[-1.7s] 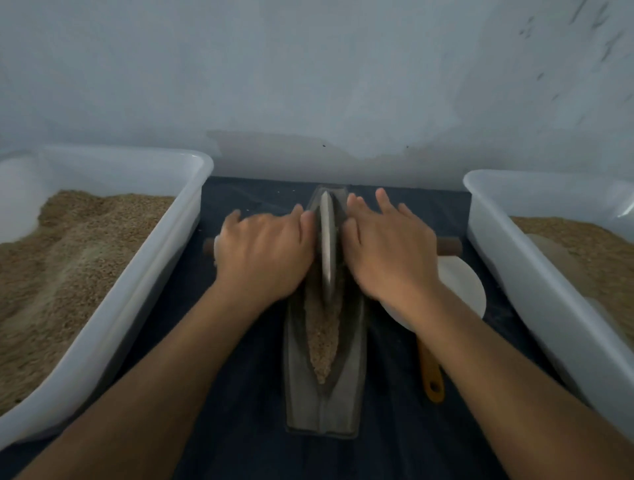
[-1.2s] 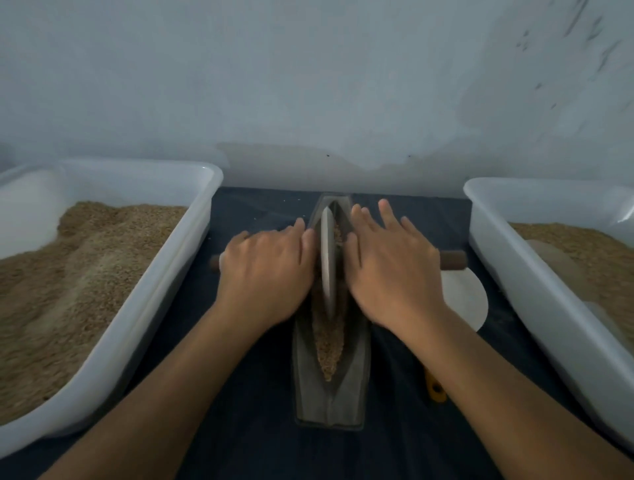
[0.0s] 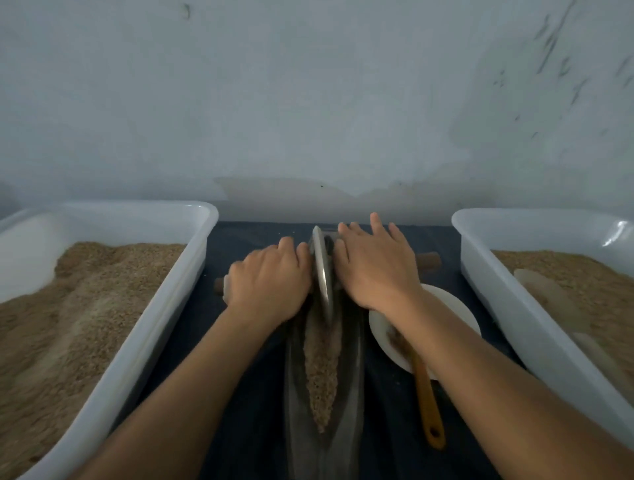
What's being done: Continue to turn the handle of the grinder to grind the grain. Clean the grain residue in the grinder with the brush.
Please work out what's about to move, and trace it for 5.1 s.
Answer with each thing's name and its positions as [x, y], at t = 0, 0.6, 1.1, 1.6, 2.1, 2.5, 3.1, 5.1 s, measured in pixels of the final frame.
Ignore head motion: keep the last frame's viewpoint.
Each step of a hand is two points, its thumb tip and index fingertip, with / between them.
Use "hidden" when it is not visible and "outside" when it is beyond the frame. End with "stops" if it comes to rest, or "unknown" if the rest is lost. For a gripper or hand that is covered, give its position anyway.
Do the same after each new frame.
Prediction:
metal grinding wheel with wrapped wooden handle: [323, 273] [309, 278] [287, 261] [257, 247] [255, 244] [243, 238] [250, 238] [234, 242]
orange-handled brush: [420, 376] [420, 376] [417, 356] [391, 234] [334, 251] [345, 284] [347, 303] [343, 306]
left hand: [299, 253]/[291, 266] [266, 261]/[269, 309] [253, 277]/[260, 299] [239, 274]/[245, 285] [231, 270]/[249, 283] [223, 265]/[242, 273] [229, 266]/[244, 276] [225, 266]/[246, 277]
right hand: [340, 237]/[343, 221] [449, 362]/[441, 355] [445, 403]/[419, 389] [409, 228]/[416, 220] [346, 237]/[348, 239] [370, 248]/[373, 256] [366, 270]/[368, 278] [362, 221]/[368, 260]

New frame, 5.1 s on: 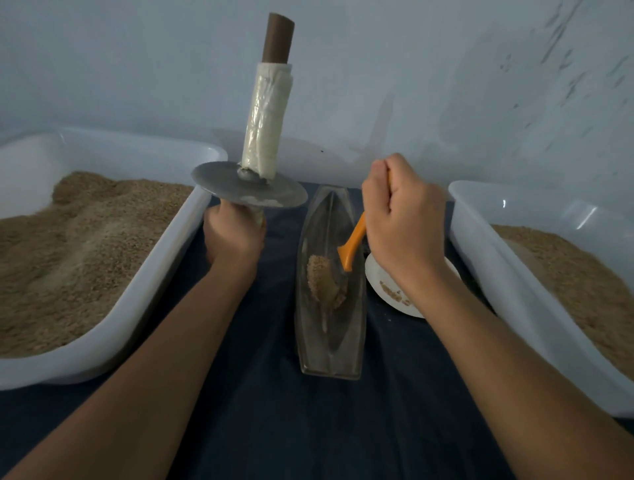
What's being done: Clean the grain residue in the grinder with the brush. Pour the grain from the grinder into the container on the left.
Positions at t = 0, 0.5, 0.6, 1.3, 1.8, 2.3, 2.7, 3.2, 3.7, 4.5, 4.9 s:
metal grinding wheel with wrapped wooden handle: [252, 178] [253, 177] [253, 177] [255, 176] [257, 183] [258, 181] [273, 186] [312, 202] [342, 212] [334, 209] [284, 127]
boat-shaped metal grinder trough: [331, 281] [331, 281] [331, 281] [331, 281] [331, 281] [331, 281] [331, 281] [331, 281] [331, 281] [325, 282] [263, 218]
orange-handled brush: [356, 240] [345, 254] [348, 243] [377, 223] [421, 225] [464, 262] [429, 295] [428, 314] stops
right hand: [383, 161]/[385, 198] [373, 171]/[377, 208] [385, 160]/[389, 197] [425, 166]/[413, 194] [447, 187]/[434, 202] [454, 279]/[466, 267] [418, 340]/[417, 329] [394, 190]/[361, 129] [388, 228]/[398, 220] [368, 231]/[385, 231] [343, 165]/[349, 169]

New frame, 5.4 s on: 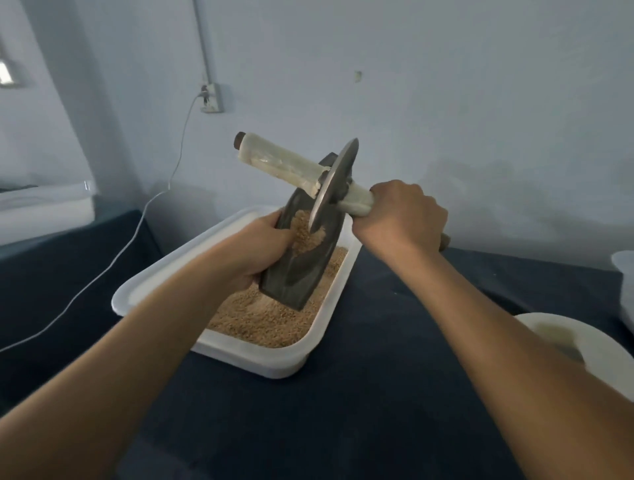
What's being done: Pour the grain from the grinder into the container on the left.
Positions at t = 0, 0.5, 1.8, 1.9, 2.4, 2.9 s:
metal grinding wheel with wrapped wooden handle: [335, 186] [328, 204] [394, 170] [411, 160] [475, 246] [458, 286]
boat-shaped metal grinder trough: [307, 236] [282, 252] [320, 209] [339, 208] [459, 297] [454, 322]
left hand: [292, 239]/[312, 225] [277, 236]/[286, 217] [299, 205]/[329, 186] [321, 212]/[347, 197] [438, 304]/[463, 280] [433, 334]/[452, 316]
right hand: [371, 220]/[377, 220] [351, 234]/[360, 239] [418, 208]/[426, 218] [439, 199]/[449, 208] [551, 269]/[534, 243] [506, 302]/[505, 286]

